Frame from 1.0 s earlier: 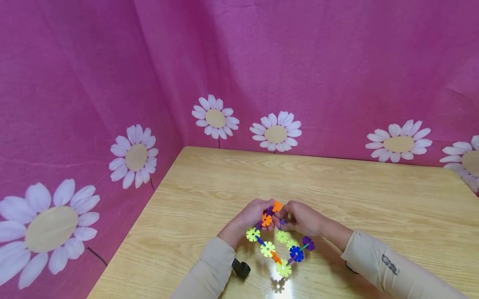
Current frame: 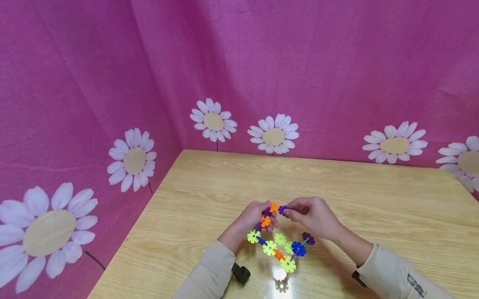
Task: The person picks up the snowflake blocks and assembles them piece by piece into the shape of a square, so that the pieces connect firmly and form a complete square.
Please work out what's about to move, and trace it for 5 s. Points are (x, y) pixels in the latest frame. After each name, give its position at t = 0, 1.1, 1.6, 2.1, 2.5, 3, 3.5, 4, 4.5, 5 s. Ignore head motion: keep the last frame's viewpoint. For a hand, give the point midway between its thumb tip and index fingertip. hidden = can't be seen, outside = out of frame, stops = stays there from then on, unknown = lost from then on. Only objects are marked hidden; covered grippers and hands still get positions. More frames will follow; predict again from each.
multicolored snowflake block frame: (270, 248) (273, 247) (275, 248) (284, 252) (291, 256) (291, 257) (285, 265) (285, 263) (289, 259) (291, 258)
neon yellow snowflake block: (280, 238) (280, 238) (280, 238) (280, 238) (280, 238) (280, 238) (280, 238) (282, 231) (286, 221) (290, 215)
left hand: (275, 206) (274, 204) (274, 204) (283, 209) (284, 212) (283, 213) (283, 217) (284, 216) (282, 214) (281, 212)
right hand: (286, 210) (283, 209) (282, 210) (283, 211) (282, 212) (286, 209) (280, 237) (282, 229) (288, 214) (294, 210)

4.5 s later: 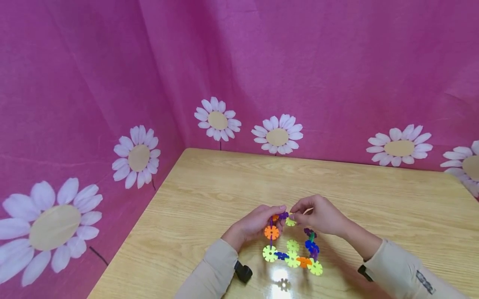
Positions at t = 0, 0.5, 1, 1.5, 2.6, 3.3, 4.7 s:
neon yellow snowflake block: (290, 221) (294, 215) (294, 216) (290, 215) (294, 216) (294, 219) (289, 210)
neon yellow snowflake block: (293, 246) (293, 246) (293, 246) (293, 246) (293, 246) (291, 245) (302, 208)
right hand: (292, 214) (298, 210) (297, 211) (293, 210) (293, 223) (293, 240) (304, 209)

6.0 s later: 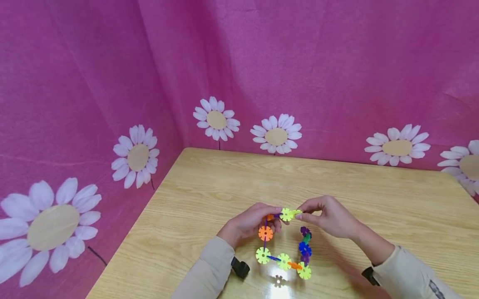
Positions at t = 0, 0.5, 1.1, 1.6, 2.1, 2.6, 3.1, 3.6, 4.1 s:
multicolored snowflake block frame: (284, 262) (290, 266) (289, 271) (284, 271) (286, 270) (286, 268) (286, 266) (285, 267) hidden
purple snowflake block: (277, 216) (276, 219) (272, 225) (269, 224) (269, 224) (268, 223) (268, 222) (268, 224) hidden
neon yellow snowflake block: (287, 214) (286, 219) (281, 224) (278, 224) (278, 223) (277, 222) (277, 222) (277, 224) hidden
neon yellow snowflake block: (296, 213) (296, 217) (290, 219) (287, 220) (288, 219) (286, 218) (287, 219) (287, 220) hidden
left hand: (285, 213) (284, 214) (292, 220) stops
right hand: (297, 213) (297, 217) (292, 220) (300, 217) (303, 228) (304, 221) (301, 215) (298, 216) unknown

